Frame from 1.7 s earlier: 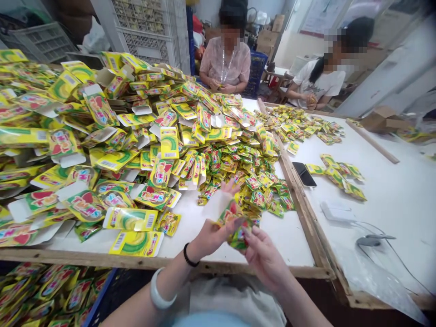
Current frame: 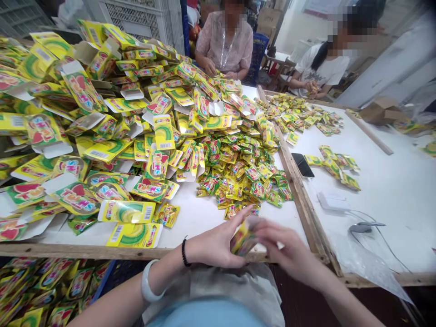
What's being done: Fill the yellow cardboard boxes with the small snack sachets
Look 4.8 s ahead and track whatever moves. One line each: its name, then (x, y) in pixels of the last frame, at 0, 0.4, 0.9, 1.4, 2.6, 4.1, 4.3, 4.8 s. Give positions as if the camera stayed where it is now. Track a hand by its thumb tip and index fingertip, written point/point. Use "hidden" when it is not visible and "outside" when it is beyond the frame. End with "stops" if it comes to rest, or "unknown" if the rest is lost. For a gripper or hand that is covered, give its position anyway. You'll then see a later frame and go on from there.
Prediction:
yellow cardboard box: hidden hidden hidden hidden (224, 199) (275, 208) (314, 167) hidden
yellow snack sachets: hidden (230, 198) (235, 204) (238, 196) (234, 221) hidden hidden hidden
left hand: (248, 264)/(254, 208) (209, 194)/(220, 182) (229, 194)/(233, 191) (241, 197)/(245, 194) unknown
right hand: (266, 237)/(258, 242) (245, 201)/(235, 186) (243, 200)/(242, 205) (242, 202)/(241, 187) (240, 226)/(235, 224) (294, 216)/(292, 211) (302, 194)/(311, 192) (283, 217)/(281, 210)

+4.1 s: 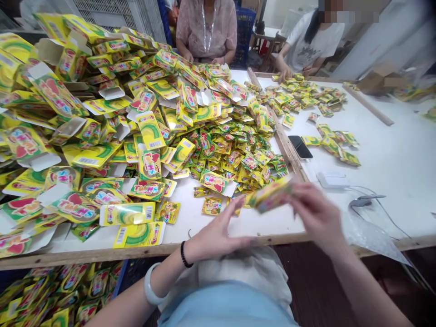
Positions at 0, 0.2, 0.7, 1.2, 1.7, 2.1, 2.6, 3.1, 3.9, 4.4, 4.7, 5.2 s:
yellow cardboard box: (271, 194) (309, 148) hidden hidden hidden hidden hidden hidden hidden hidden hidden hidden
yellow cardboard box: (217, 183) (217, 183) (217, 183) (217, 183) (223, 184) (238, 210) (234, 220) (236, 223) (317, 152) hidden hidden hidden
green and yellow snack sachets: hidden hidden (280, 205) (254, 218) (269, 207) (259, 191) (247, 219) (250, 222) hidden hidden hidden hidden
green and yellow snack sachets: hidden hidden hidden hidden hidden hidden hidden hidden hidden (280, 189) (244, 209) (248, 196)
left hand: (251, 241)/(248, 206) (244, 210)/(246, 203) (253, 200)/(253, 204) (257, 225)/(251, 207) (221, 186)/(224, 179) (254, 226)/(247, 218) (241, 241)/(253, 216) (244, 249)/(254, 215) (233, 199)/(232, 183) (227, 191)/(227, 193) (239, 196)/(239, 202) (236, 191)/(240, 191)
right hand: (290, 200)/(289, 195) (298, 177)/(308, 174) (281, 202)/(279, 195) (258, 220)/(252, 214) (267, 210)/(269, 209) (262, 197)/(264, 186) (258, 222)/(255, 224) (254, 225)/(255, 228) (314, 173)/(319, 162) (285, 196)/(279, 193) (255, 206)/(254, 211) (250, 197)/(249, 191)

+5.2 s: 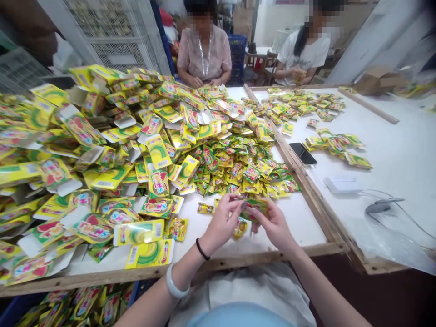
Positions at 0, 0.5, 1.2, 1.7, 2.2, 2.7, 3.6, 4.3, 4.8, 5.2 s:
yellow cardboard box: (187, 170) (203, 169) (236, 245) (237, 233) (243, 245) (307, 152) stops
yellow cardboard box: (158, 182) (158, 182) (158, 182) (158, 182) (158, 182) (158, 182) (158, 182) (156, 183) (229, 217) (230, 230)
green and yellow snack sachets: (253, 208) (266, 217) (255, 232) (252, 217) hidden hidden hidden hidden hidden hidden
green and yellow snack sachets: hidden hidden hidden hidden hidden hidden (229, 203) (256, 201) (242, 196) (242, 223)
left hand: (241, 203)/(245, 203) (208, 178)/(204, 161) (247, 235)/(256, 227) (258, 253)/(249, 244) (261, 272)/(264, 237) (224, 206)/(221, 202) (227, 202)/(230, 207) (169, 187)/(161, 186) (248, 235)/(239, 229) (246, 255)/(245, 238)
right hand: (255, 209)/(255, 202) (264, 220)/(262, 220) (255, 236)/(250, 230) (250, 221)/(250, 220) (261, 255)/(253, 261) (260, 188)/(257, 178) (232, 204)/(238, 200) (252, 206)/(256, 209) (239, 203)/(239, 199) (252, 230)/(244, 224)

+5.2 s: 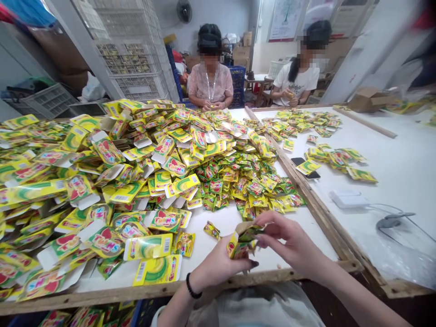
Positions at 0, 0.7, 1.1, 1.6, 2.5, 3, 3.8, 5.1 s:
yellow cardboard box: (238, 243) (280, 323) hidden hidden hidden hidden hidden hidden
yellow cardboard box: hidden hidden hidden hidden hidden hidden (216, 223) (271, 208)
yellow snack sachets: (247, 240) (247, 240) (247, 240) (245, 241) (231, 227) (238, 235) (237, 238) hidden
left hand: (255, 269)/(253, 252) outside/(265, 284) (209, 253)/(206, 237) (206, 222)/(202, 211) (223, 224)/(230, 220) (224, 229)/(222, 210) (224, 226)/(221, 213) (247, 248)/(242, 220)
right hand: (259, 242)/(252, 236) (303, 306)/(298, 299) (281, 228)/(278, 220) (254, 236)/(252, 227) (238, 221)/(240, 223) (242, 236)/(240, 239) (241, 240)/(235, 235) (283, 218)/(281, 211)

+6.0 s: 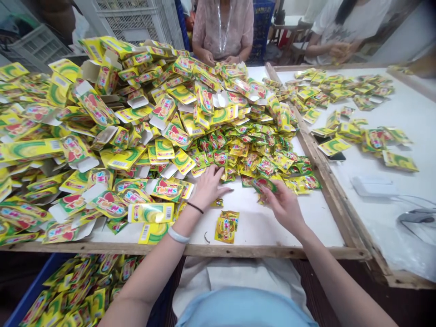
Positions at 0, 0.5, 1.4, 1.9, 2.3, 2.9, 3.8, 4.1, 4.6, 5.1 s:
yellow cardboard box: (183, 162) (183, 162) (183, 162) (194, 159) (232, 195) (242, 227) (328, 141) stops
green snack sachets: (264, 185) (235, 188) (243, 206) (258, 199) (252, 202) hidden hidden hidden hidden hidden
green snack sachet: hidden hidden hidden hidden hidden (255, 199) (255, 199) (250, 199) (243, 211) (244, 209)
small yellow sachet: (218, 203) (218, 203) (218, 203) (218, 203) (218, 203) (218, 203) (216, 202) (222, 197) (231, 202) hidden
left hand: (229, 185)/(226, 170) (226, 187)/(230, 186) (236, 203)/(241, 200) (198, 167)/(201, 157) (238, 203)/(238, 190) (256, 237)/(256, 225) (220, 204)/(215, 197) (225, 203)/(222, 195) (236, 210)/(238, 194) (234, 199)/(236, 211)
right hand: (266, 191)/(263, 185) (247, 198)/(248, 184) (244, 208)/(241, 194) (261, 200)/(257, 196) (257, 199)/(254, 194) (255, 228)/(244, 228) (279, 202)/(272, 184) (261, 206)/(250, 200) (252, 208)/(245, 208) (256, 207)/(251, 207)

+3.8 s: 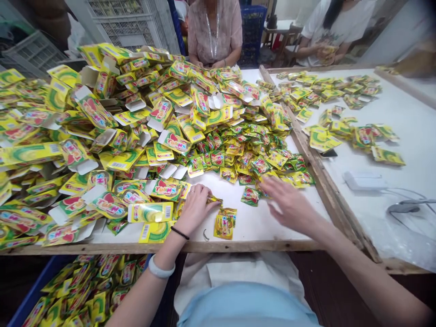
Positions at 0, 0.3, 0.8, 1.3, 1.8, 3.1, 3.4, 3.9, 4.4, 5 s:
yellow cardboard box: (168, 189) (168, 189) (168, 189) (168, 189) (168, 189) (234, 202) (228, 196) (237, 219) (241, 224) (244, 233)
green snack sachet: (251, 195) (246, 196) (239, 205) (239, 204) (233, 204) (250, 207) (249, 213) (251, 210) (250, 218) hidden
small yellow sachet: (214, 200) (219, 195) (227, 198) hidden hidden hidden hidden hidden hidden hidden
left hand: (218, 202)/(212, 195) (223, 201)/(219, 193) (232, 206)/(234, 190) (230, 195)/(232, 207) (233, 203)/(237, 208) (229, 199)/(219, 182) (235, 197)/(241, 190) (258, 236)/(253, 223) (257, 245)/(259, 218) (265, 261)/(259, 220)
right hand: (274, 197)/(266, 180) (257, 202)/(246, 197) (247, 203)/(241, 203) (251, 201)/(246, 202) (244, 202)/(245, 193) (250, 209)/(243, 202) (253, 212)/(249, 208) (252, 212)/(245, 212) (265, 221)/(263, 224) (259, 244)/(252, 244)

